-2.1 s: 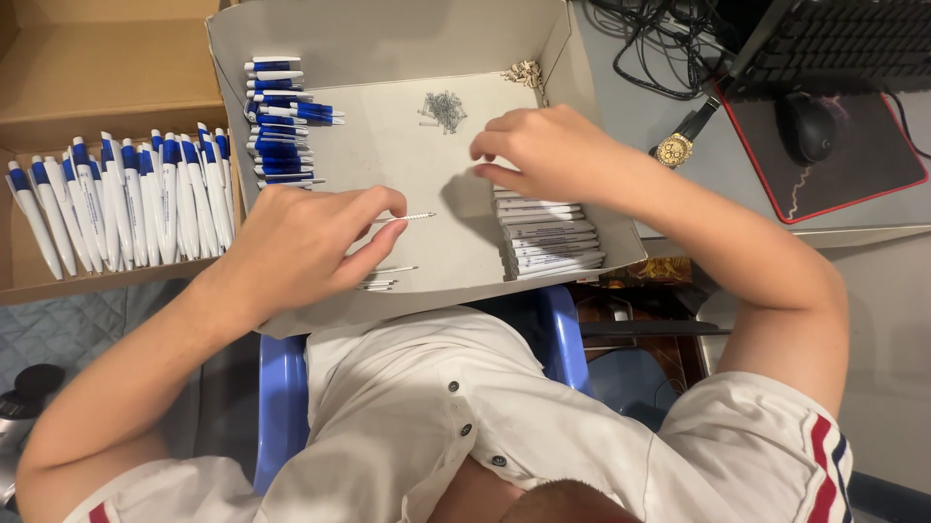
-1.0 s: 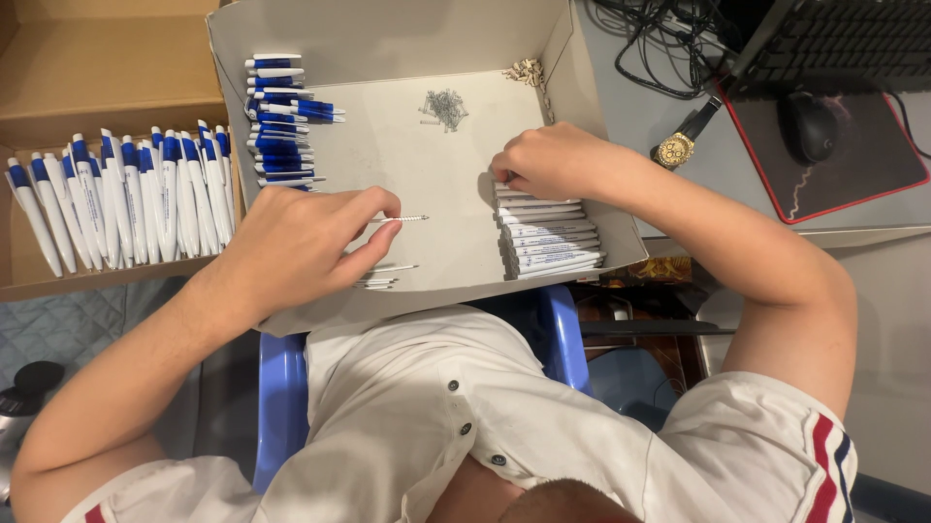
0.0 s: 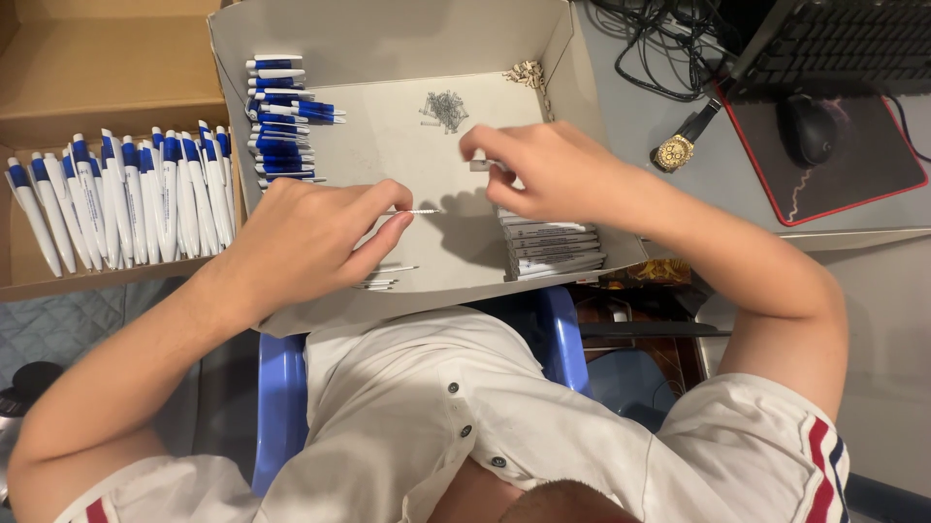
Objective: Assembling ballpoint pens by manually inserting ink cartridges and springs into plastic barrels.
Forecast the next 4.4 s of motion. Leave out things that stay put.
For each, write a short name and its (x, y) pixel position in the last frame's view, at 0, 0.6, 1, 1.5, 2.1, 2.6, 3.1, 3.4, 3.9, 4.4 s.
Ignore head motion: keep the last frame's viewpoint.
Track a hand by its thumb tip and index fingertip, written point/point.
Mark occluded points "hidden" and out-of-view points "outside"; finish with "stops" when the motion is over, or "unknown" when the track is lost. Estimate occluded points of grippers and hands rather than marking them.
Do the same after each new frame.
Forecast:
thin white ink cartridge with spring: (396, 214) (410, 212) (424, 213) hidden hidden hidden hidden hidden hidden hidden
white printed pen barrel: (498, 167) (480, 213) (477, 215) (458, 216) (439, 221) (434, 227) hidden hidden hidden hidden
left hand: (398, 215)/(398, 217) (410, 215)/(408, 215) (417, 218)/(416, 214) (432, 218)/(432, 223) (429, 219)/(419, 213) (434, 215)/(411, 225) (399, 211)/(406, 237) (409, 217)/(454, 219) (411, 219)/(462, 217) (418, 223)/(463, 217)
right hand: (495, 175)/(472, 165) (462, 210)/(446, 212) (454, 220)/(443, 217) (445, 226)/(456, 224) (500, 81)/(503, 89) (558, 83)/(545, 95) (551, 92)/(536, 96) stops

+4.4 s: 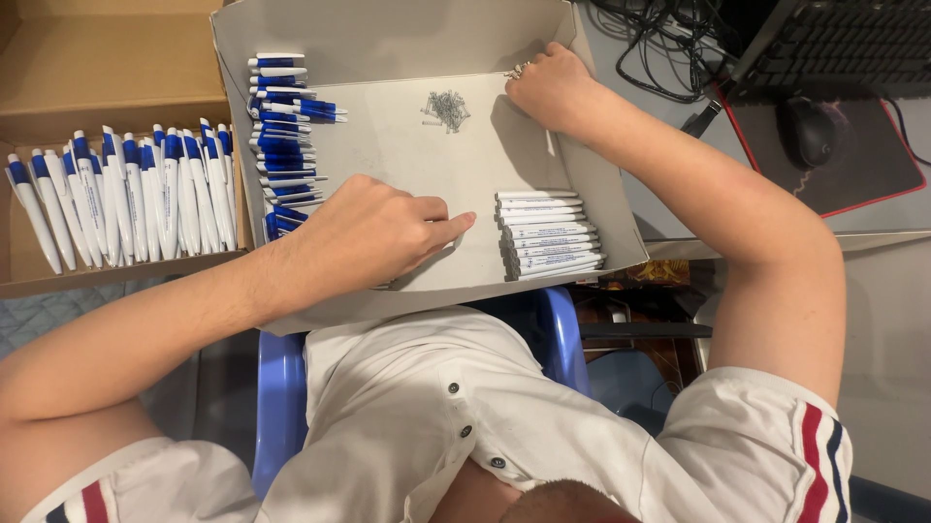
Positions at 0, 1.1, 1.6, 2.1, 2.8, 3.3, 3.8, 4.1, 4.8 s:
white printed pen barrel: hidden hidden hidden hidden (424, 229) (421, 227) (420, 223) (419, 223) (492, 215)
small metal pen ring: hidden hidden hidden hidden (467, 205) (451, 233) (450, 229) stops
left hand: (421, 222)/(465, 216) (422, 225)/(466, 217) (420, 223)/(464, 217) (436, 225)/(455, 223) (452, 231)/(454, 233) (447, 233)/(444, 241) (441, 231)/(446, 238) (442, 228)/(442, 235) (445, 344)/(375, 326)
right hand: (547, 98)/(534, 98) (549, 96)/(534, 97) (554, 95)/(538, 100) (535, 76)/(515, 73) (474, 202)/(461, 205) (457, 229)/(451, 236) (453, 231)/(451, 234) (454, 231)/(453, 235) (451, 231)/(455, 224)

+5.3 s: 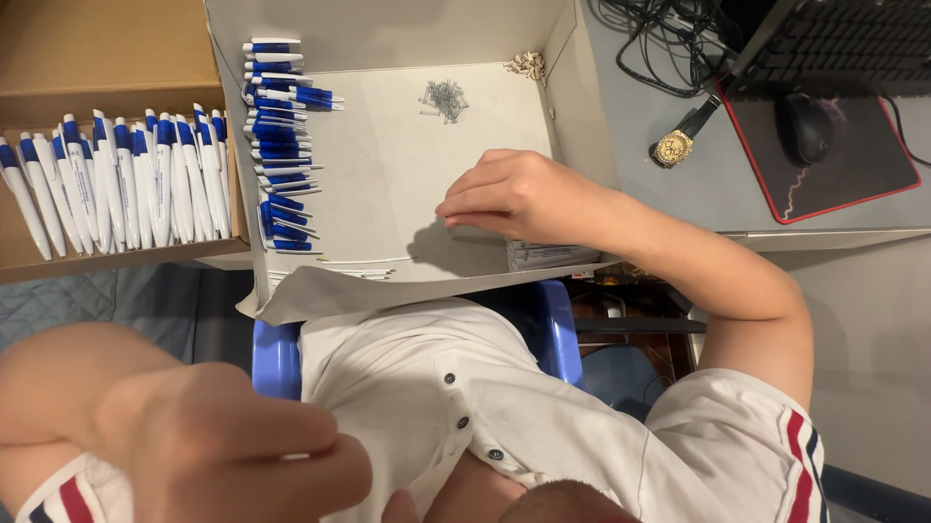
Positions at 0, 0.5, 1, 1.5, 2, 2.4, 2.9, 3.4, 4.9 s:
white printed pen barrel: hidden hidden hidden hidden (472, 209) (475, 212) (487, 192) hidden hidden
small metal pen ring: (441, 218) (438, 213) (442, 213) (445, 203) (445, 207) (449, 211) (452, 189) hidden (472, 229)
blue pen top with white clicker: (314, 102) (314, 102) (314, 102) (322, 108) (326, 117) (337, 110) (395, 147) (435, 218) (448, 238)
left hand: (388, 464)/(240, 518) (427, 434)/(436, 454) (307, 95)/(310, 91) (293, 105)/(302, 108) (278, 105)/(298, 112) (313, 108)/(313, 107) (385, 154)/(387, 138) (421, 217)/(430, 201) (444, 233)/(460, 226)
right hand: (449, 227)/(441, 215) (450, 219)/(434, 204) (450, 216)/(439, 201) (452, 207)/(444, 188) (450, 217)/(442, 202) (452, 225)/(445, 213) (460, 199)/(441, 188) (477, 207)/(458, 199) (481, 226)/(468, 228)

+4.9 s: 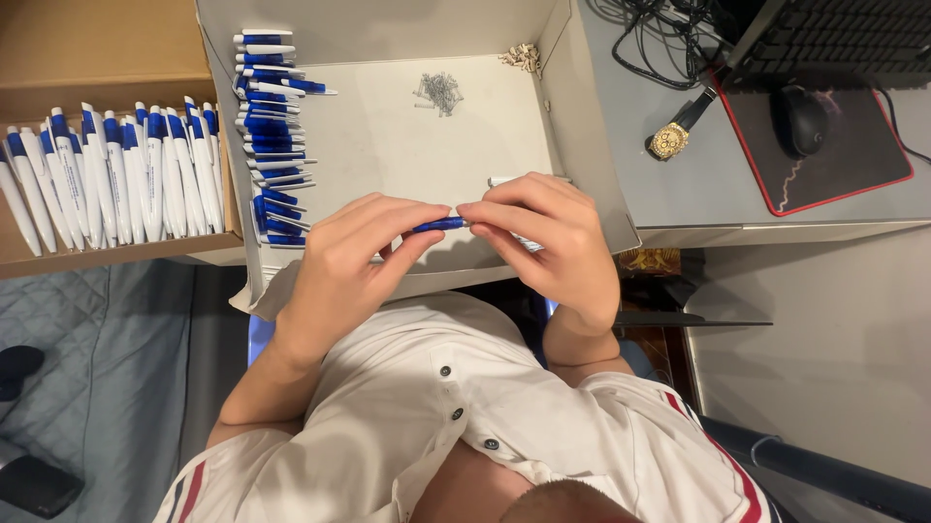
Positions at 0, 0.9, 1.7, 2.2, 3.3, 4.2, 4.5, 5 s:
small metal pen ring: (465, 221) (462, 225) (455, 225) (457, 227) (454, 218) (455, 226) (454, 229) (431, 221)

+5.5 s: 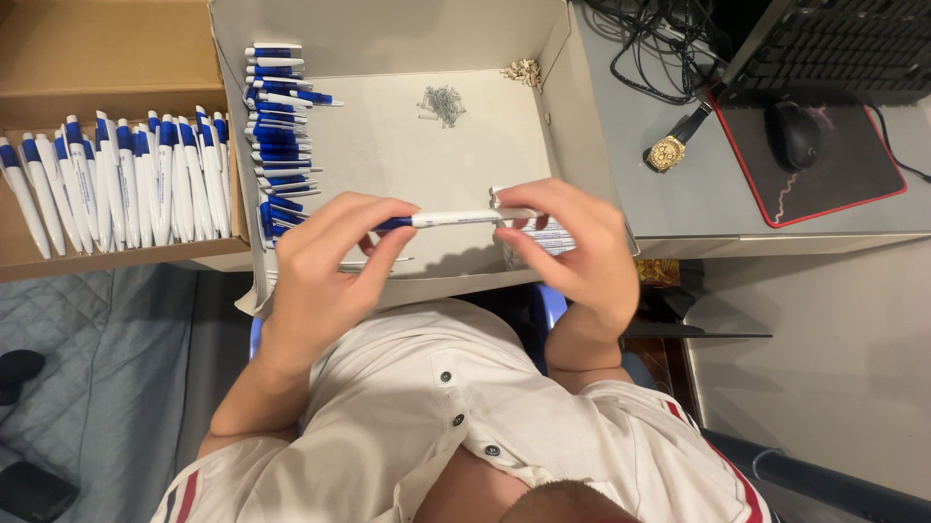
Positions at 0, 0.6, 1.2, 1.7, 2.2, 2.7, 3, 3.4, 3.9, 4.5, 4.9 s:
white printed pen barrel: (474, 216) (472, 222) (481, 211) (481, 199) stops
small metal pen ring: (413, 221) (411, 228) (420, 217) (427, 210) (427, 203) (427, 202) (425, 203) (423, 204) (425, 208) stops
blue pen top with white clicker: (391, 224) (391, 229) (394, 219) (401, 208) (403, 203) (403, 201) (402, 203) (400, 206) (402, 210) stops
left hand: (412, 227)/(421, 211) (379, 246)/(409, 185) (405, 242)/(410, 213) (389, 219)/(413, 195) (405, 206)/(417, 200) (407, 204)/(419, 198) (414, 209)/(428, 195) (413, 207)/(427, 201) (416, 210)/(433, 206) stops
right hand: (501, 223)/(498, 205) (533, 215)/(525, 212) (533, 213)/(521, 211) (527, 192)/(524, 201) (523, 190)/(520, 206) (521, 189)/(515, 209) (517, 187)/(521, 218) (519, 186)/(521, 217) (513, 199)/(515, 221) (511, 198)/(507, 217) (514, 200)/(498, 205)

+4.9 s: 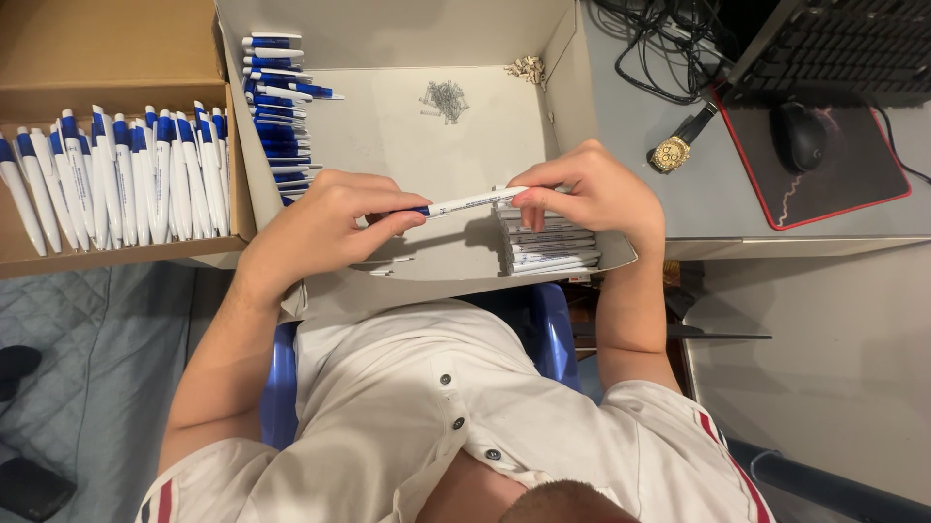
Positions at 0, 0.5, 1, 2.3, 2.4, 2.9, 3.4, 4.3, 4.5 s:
left hand: (416, 213)/(437, 209) (420, 212)/(436, 204) (420, 212)/(433, 200) (424, 211)/(442, 198) (427, 214)/(442, 191) (418, 209)/(437, 194) (418, 207)/(436, 196) (420, 206)/(446, 193) (416, 204)/(441, 189)
right hand: (518, 198)/(502, 202) (515, 194)/(509, 213) (517, 186)/(524, 223) (520, 195)/(501, 197) (519, 195)/(502, 199) (523, 192)/(509, 207) (519, 197)/(508, 215) (517, 190)/(508, 213) (518, 191)/(492, 185)

